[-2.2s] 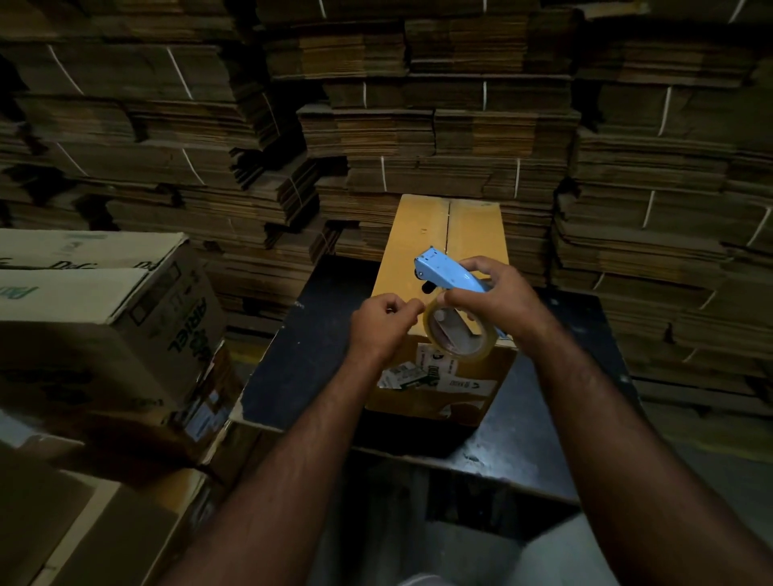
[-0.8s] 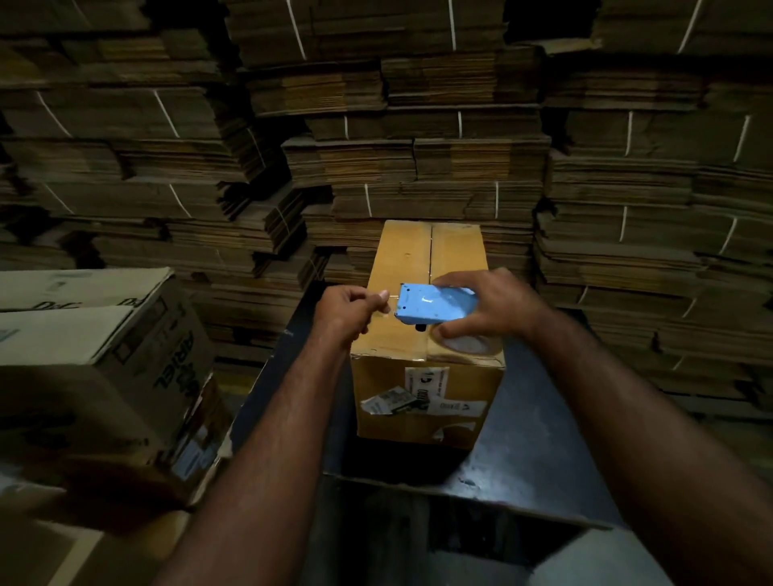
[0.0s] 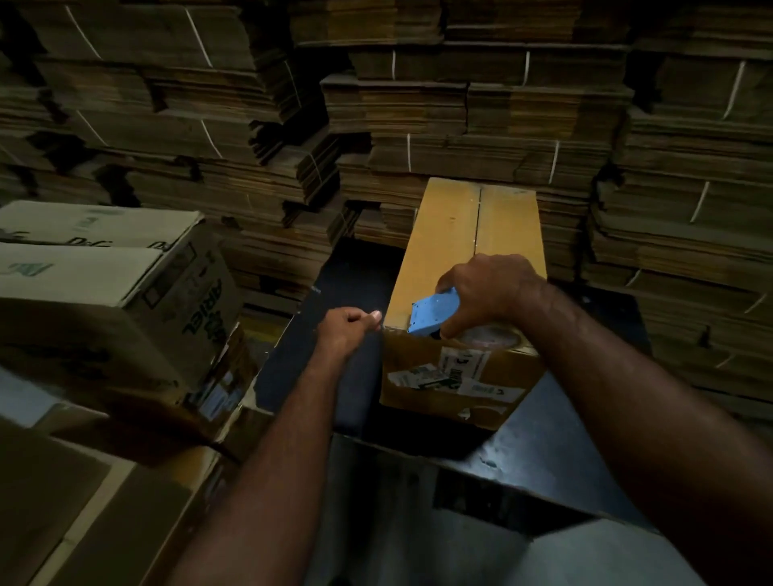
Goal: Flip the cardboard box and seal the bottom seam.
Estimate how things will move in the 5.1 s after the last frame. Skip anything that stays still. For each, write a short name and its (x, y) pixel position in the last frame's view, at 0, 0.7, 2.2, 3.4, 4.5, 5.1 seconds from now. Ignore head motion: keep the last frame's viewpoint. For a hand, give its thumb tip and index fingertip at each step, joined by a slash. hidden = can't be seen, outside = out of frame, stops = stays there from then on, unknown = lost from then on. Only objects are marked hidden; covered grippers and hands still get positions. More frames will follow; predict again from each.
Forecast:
blue tape dispenser with tape roll: (459, 319) (455, 322) (495, 317) (506, 324) (581, 351) (599, 360)
left hand: (379, 312)/(376, 331) (355, 308)/(362, 306) (392, 327)/(393, 296) (400, 331)/(410, 285) (461, 362)/(483, 318) (507, 385)/(530, 329)
right hand: (438, 336)/(439, 288) (427, 337)/(431, 291) (467, 332)/(463, 292) (502, 339)/(480, 294) (580, 363)/(559, 311) (605, 377)/(590, 320)

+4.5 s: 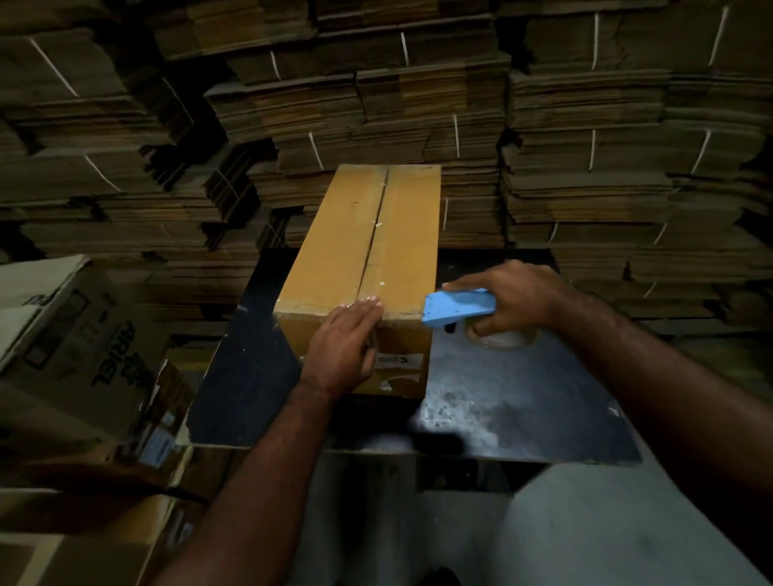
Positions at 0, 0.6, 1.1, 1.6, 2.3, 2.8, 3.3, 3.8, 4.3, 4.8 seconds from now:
blue tape dispenser with tape roll: (477, 314) (496, 319) (502, 323) (538, 330) (541, 406) stops
left hand: (368, 351)/(380, 304) (412, 363)/(422, 304) (430, 351)/(430, 298) (418, 364)/(436, 303) (413, 364)/(428, 306) (418, 374)/(428, 307) (263, 331)/(282, 340) (268, 307)/(286, 323) (270, 306)/(279, 324) (258, 323)/(271, 305)
right hand: (466, 328)/(444, 282) (492, 335)/(472, 284) (498, 343)/(482, 291) (495, 357)/(490, 324) (525, 414)/(533, 384) (495, 374)/(498, 353) (327, 299)/(324, 285) (284, 301)/(294, 291) (282, 312)/(299, 293) (282, 312)/(301, 291)

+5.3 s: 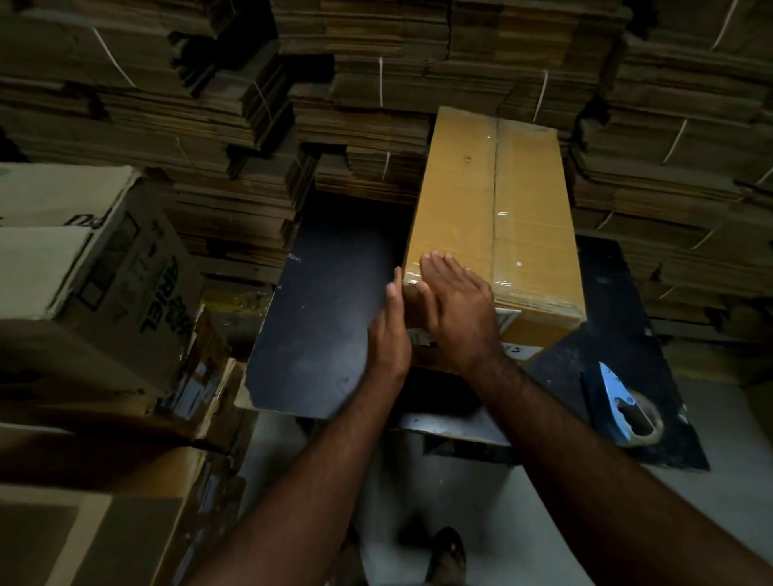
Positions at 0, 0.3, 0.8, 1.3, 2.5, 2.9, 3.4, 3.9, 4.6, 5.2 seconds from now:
left hand: (391, 279)/(401, 267) (371, 300)/(379, 288) (409, 325)/(392, 281) (425, 289)/(408, 248) (466, 307)/(474, 275) (475, 319)/(502, 291) (482, 325)/(508, 287) (494, 335)/(530, 287) (589, 317)/(581, 292) (604, 316)/(574, 287)
right hand: (426, 283)/(427, 258) (425, 282)/(427, 258) (425, 282)/(424, 258) (450, 293)/(450, 266) (502, 311)/(508, 280) (525, 322)/(525, 289) (545, 317)/(543, 285) (562, 317)/(562, 278) (617, 354)/(637, 308) (653, 322)/(598, 313)

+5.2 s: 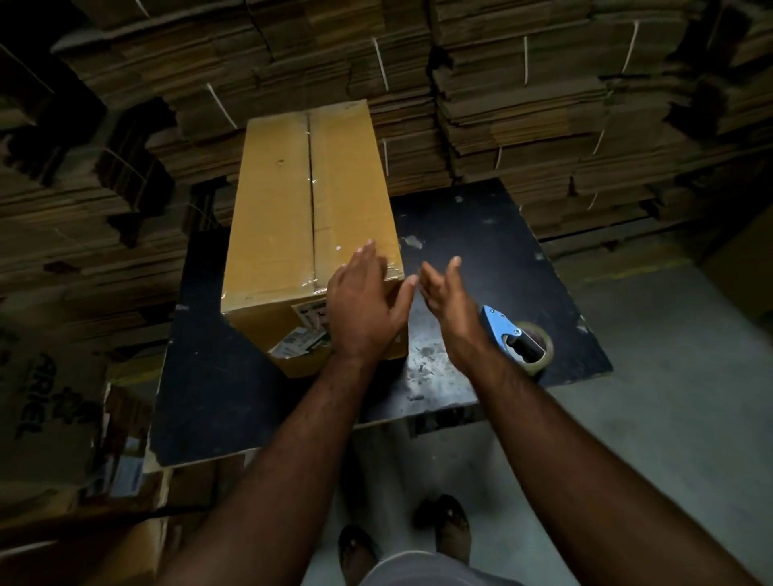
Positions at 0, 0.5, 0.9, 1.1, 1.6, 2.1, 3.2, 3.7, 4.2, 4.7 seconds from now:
left hand: (404, 276)/(379, 256) (410, 277)/(383, 260) (381, 297)/(381, 259) (390, 289)/(384, 262) (376, 312)/(390, 263) (360, 291)/(357, 268) (355, 307)/(377, 264) (351, 309)/(377, 264) (353, 302)/(377, 257) (259, 249)/(241, 237)
right hand: (452, 265)/(422, 269) (444, 268)/(418, 270) (419, 262)/(401, 262) (408, 262)/(394, 261) (400, 253)/(394, 250) (393, 254)/(387, 270) (395, 245)/(400, 238) (397, 289)/(408, 262) (384, 259)/(403, 236) (355, 228)/(376, 207)

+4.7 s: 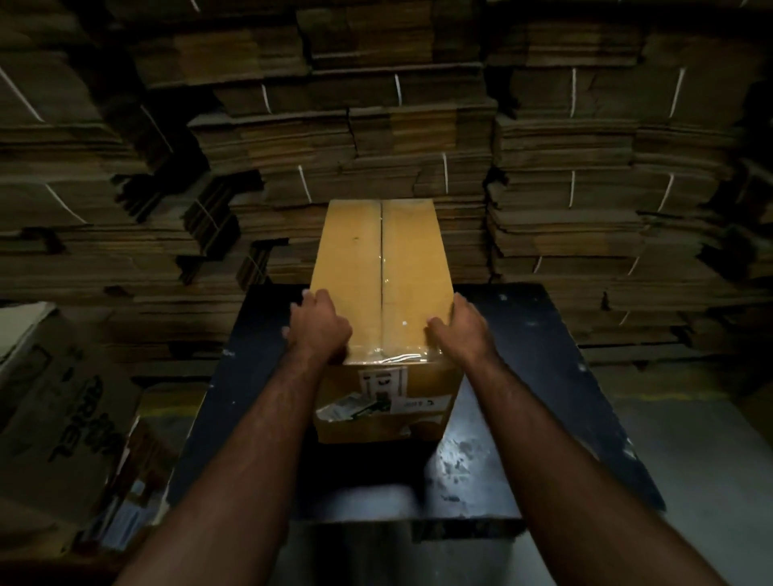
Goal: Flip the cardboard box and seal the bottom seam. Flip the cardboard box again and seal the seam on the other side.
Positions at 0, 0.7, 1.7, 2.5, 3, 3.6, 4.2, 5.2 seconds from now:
yellow-brown cardboard box: (383, 317) (382, 369) (350, 292) (368, 325) (400, 353) (400, 332) stops
blue tape dispenser with tape roll: (562, 456) (562, 456) (562, 456) (562, 456) (562, 456) (562, 456) (567, 446) (434, 402)
left hand: (338, 319)/(323, 304) (329, 332)/(306, 314) (366, 297)/(358, 280) (327, 285)/(325, 276) (366, 436)/(360, 389) (384, 396)/(371, 370) (383, 397)/(365, 349) (374, 292)/(392, 342)
right hand: (429, 316)/(449, 299) (433, 340)/(461, 324) (355, 232)/(362, 211) (406, 276)/(414, 250) (439, 413)/(454, 375) (497, 386)/(490, 352) (546, 462)/(560, 434) (446, 414)/(414, 364)

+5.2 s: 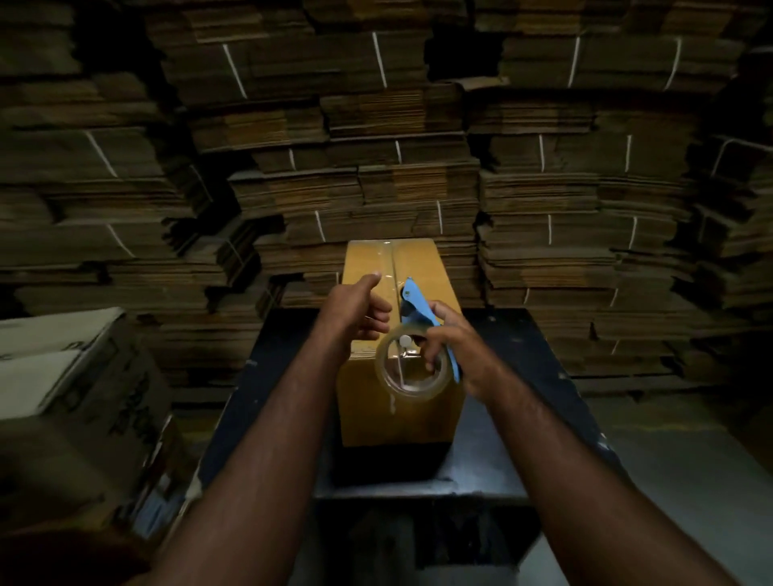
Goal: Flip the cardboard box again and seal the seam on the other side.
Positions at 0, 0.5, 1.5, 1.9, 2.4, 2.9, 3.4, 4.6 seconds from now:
blue tape dispenser with tape roll: (418, 344) (415, 366) (426, 344) (409, 341) (400, 344) (397, 344) (396, 344) (410, 334)
left hand: (377, 273)/(390, 310) (385, 317)/(388, 339) (327, 333)/(329, 342) (325, 344)/(325, 354) (326, 357)/(329, 366) (327, 352)/(328, 360) (347, 393)/(328, 344) (335, 363)/(339, 341)
right hand: (425, 350)/(404, 319) (420, 371)/(405, 343) (423, 356)/(406, 314) (394, 355)/(384, 318) (383, 357)/(374, 323) (382, 358)/(375, 327) (380, 357)/(375, 328) (390, 351)/(382, 321)

